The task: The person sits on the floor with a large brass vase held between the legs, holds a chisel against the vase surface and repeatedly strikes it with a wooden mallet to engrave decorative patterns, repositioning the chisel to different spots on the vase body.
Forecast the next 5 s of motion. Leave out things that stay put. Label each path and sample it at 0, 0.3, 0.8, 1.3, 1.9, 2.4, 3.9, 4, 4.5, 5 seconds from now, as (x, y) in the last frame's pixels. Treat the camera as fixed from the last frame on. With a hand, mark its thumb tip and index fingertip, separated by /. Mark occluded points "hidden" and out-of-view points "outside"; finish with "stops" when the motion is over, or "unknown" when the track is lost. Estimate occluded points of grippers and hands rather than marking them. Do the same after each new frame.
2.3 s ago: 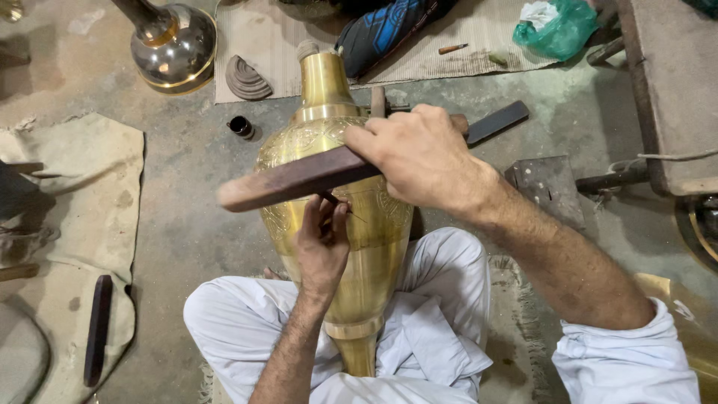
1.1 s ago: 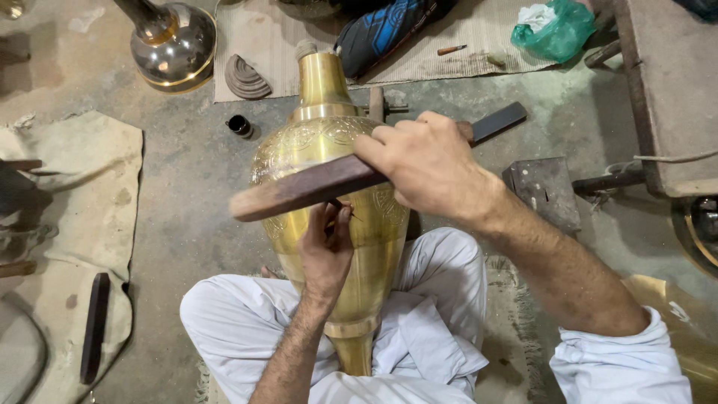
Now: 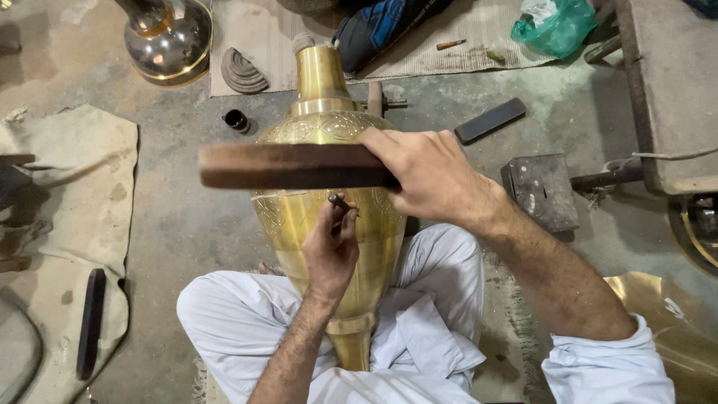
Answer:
wooden mallet bar: (331, 167) (352, 121) (376, 163) (334, 166) (348, 179) (439, 195) (412, 242) (413, 242) (456, 237) (458, 230)
small metal chisel: (340, 203) (297, 202) (338, 207) (335, 209) (323, 208) (261, 187) (406, 194) (406, 196) (404, 199) (401, 201)
left hand: (352, 216)/(337, 197) (311, 210)/(295, 192) (347, 218)/(337, 204) (345, 218)/(340, 206) (335, 218)/(320, 199) (273, 200)/(265, 176) (376, 201)/(399, 194) (378, 204)/(411, 196) (379, 207)/(413, 197) (377, 210)/(413, 201)
right hand: (386, 180)/(366, 148) (391, 156)/(388, 115) (417, 179)/(407, 144) (389, 188)/(374, 147) (397, 181)/(377, 153) (411, 231)/(423, 221) (393, 269)/(409, 247) (392, 266)/(407, 244) (419, 243)/(431, 241) (422, 233)/(437, 232)

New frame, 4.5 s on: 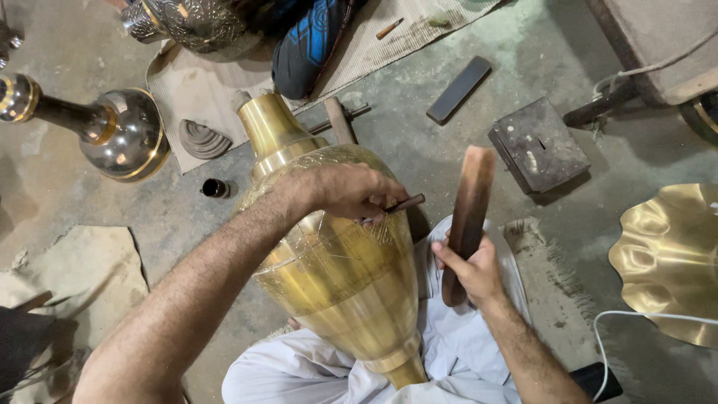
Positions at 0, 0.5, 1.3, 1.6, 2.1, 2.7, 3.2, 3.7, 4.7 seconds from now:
wooden mallet bar: (468, 222) (467, 215) (439, 214) (453, 207) (474, 205) (469, 207) (481, 199) (436, 207) (437, 208)
right hand: (433, 242)/(444, 233) (432, 231)/(447, 223) (423, 237)/(436, 225) (426, 230)/(439, 219) (430, 215)/(443, 215) (421, 219)/(433, 214) (433, 211)/(445, 203) (417, 220)/(433, 205) (419, 220)/(436, 211)

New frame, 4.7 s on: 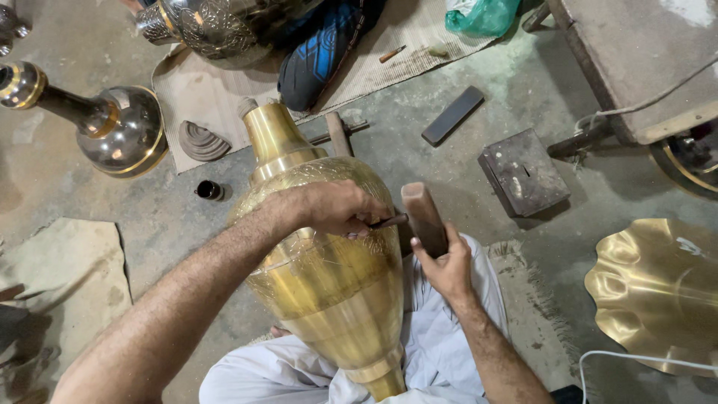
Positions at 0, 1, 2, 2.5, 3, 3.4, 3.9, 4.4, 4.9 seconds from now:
wooden mallet bar: (426, 224) (444, 220) (471, 220) (472, 221) (469, 223) (457, 223) (470, 218) (468, 224) (469, 228)
small metal chisel: (387, 222) (386, 223) (382, 227) (381, 229) (378, 231) (376, 231) (375, 231) (375, 235) (330, 203)
left hand: (363, 240)/(389, 220) (360, 241)/(394, 219) (361, 243)/(388, 221) (359, 244)/(381, 226) (357, 243)/(387, 225) (355, 245)/(378, 228) (354, 247)/(384, 224) (351, 248)/(388, 228) (322, 227)/(339, 192)
right hand: (408, 235)/(425, 227) (414, 227)/(428, 220) (421, 222)/(435, 218) (420, 225)/(436, 215) (416, 227)/(431, 218) (419, 222)/(428, 220) (420, 221)/(430, 221) (419, 225)/(432, 221) (430, 232)/(440, 231)

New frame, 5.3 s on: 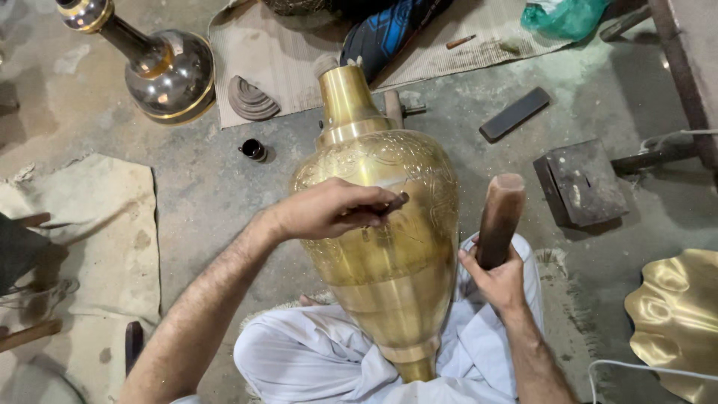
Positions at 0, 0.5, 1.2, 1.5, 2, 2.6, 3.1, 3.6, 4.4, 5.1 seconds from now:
wooden mallet bar: (498, 224) (466, 233) (521, 223) (545, 240) (531, 230) (463, 233) (465, 230) (457, 233) (538, 243) (533, 239)
small metal chisel: (392, 205) (418, 222) (421, 220) (416, 221) (420, 222) (410, 226) (409, 227) (402, 230) (403, 231) (393, 230)
left hand: (378, 225)/(400, 200) (395, 233)/(420, 218) (398, 232)/(425, 217) (392, 234)/(422, 218) (394, 232)/(420, 218) (388, 236)/(416, 221) (386, 237)/(410, 225) (383, 238)/(412, 228) (375, 236)/(409, 228) (371, 232)/(406, 226)
right hand: (459, 248)/(472, 238) (462, 280)/(484, 261) (466, 259)/(486, 257) (473, 263)/(484, 268) (479, 255)/(496, 259) (465, 269)/(488, 250) (469, 264)/(492, 244) (467, 259)/(486, 247) (467, 255)/(476, 266) (467, 262)/(486, 237)

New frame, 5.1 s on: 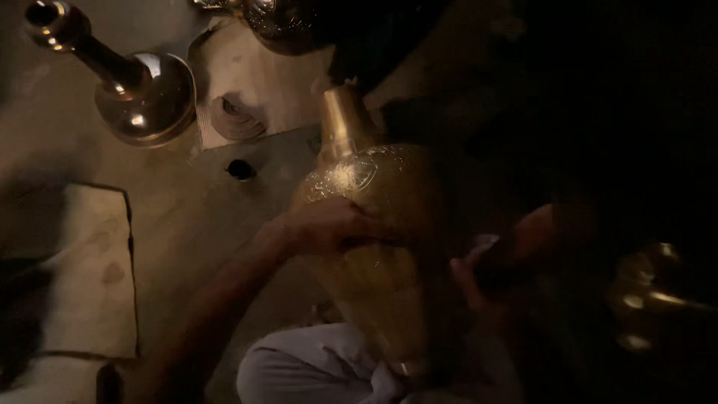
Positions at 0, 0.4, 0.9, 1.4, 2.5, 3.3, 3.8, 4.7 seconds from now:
wooden mallet bar: (522, 241) (449, 239) (457, 237) (496, 208) (494, 212) (465, 232) (493, 233) (512, 226)
small metal chisel: (396, 241) (391, 241) (386, 242) (344, 207) (373, 222) (390, 219) (395, 237) (388, 201)
left hand: (374, 245)/(410, 236) (370, 246)/(398, 235) (363, 249)/(393, 238) (338, 222)/(345, 215) (366, 239)/(382, 214) (379, 232)/(402, 211) (383, 246)/(411, 235) (375, 222)/(392, 198)
right hand: (462, 269)/(478, 243) (462, 269)/(476, 242) (456, 266)/(477, 242) (465, 256)/(481, 251) (464, 254)/(475, 242) (459, 266)/(480, 240) (464, 262)/(485, 252) (472, 256)/(493, 246)

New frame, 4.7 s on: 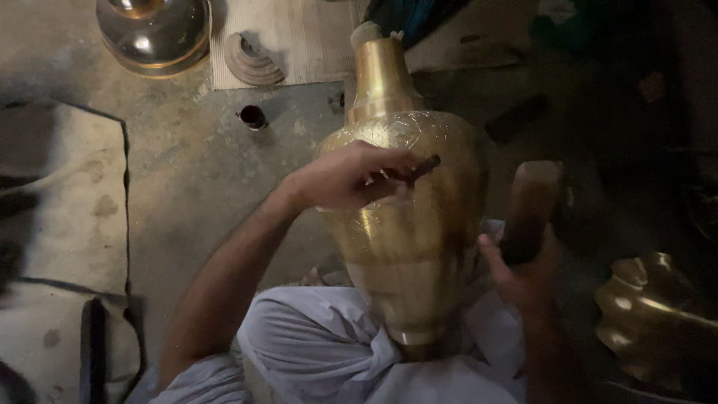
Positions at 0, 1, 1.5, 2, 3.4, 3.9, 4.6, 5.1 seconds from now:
wooden mallet bar: (528, 215) (489, 228) (551, 218) (545, 214) (519, 236) (492, 245) (468, 235) (467, 241)
small metal chisel: (420, 172) (426, 216) (412, 167) (433, 184) (426, 210) (426, 215) (422, 215) (417, 218)
left hand: (402, 191)/(424, 169) (404, 220)/(435, 210) (396, 180)/(431, 159) (412, 197)/(443, 178) (415, 218)/(446, 209) (404, 221)/(441, 213) (407, 222)/(440, 212) (402, 225)/(438, 214)
right hand: (483, 239)/(505, 232) (471, 238)/(500, 224) (491, 235)/(504, 239) (487, 233)/(504, 233) (468, 244)/(479, 245) (458, 246)/(468, 244) (475, 247)/(492, 235) (473, 253)/(490, 243)

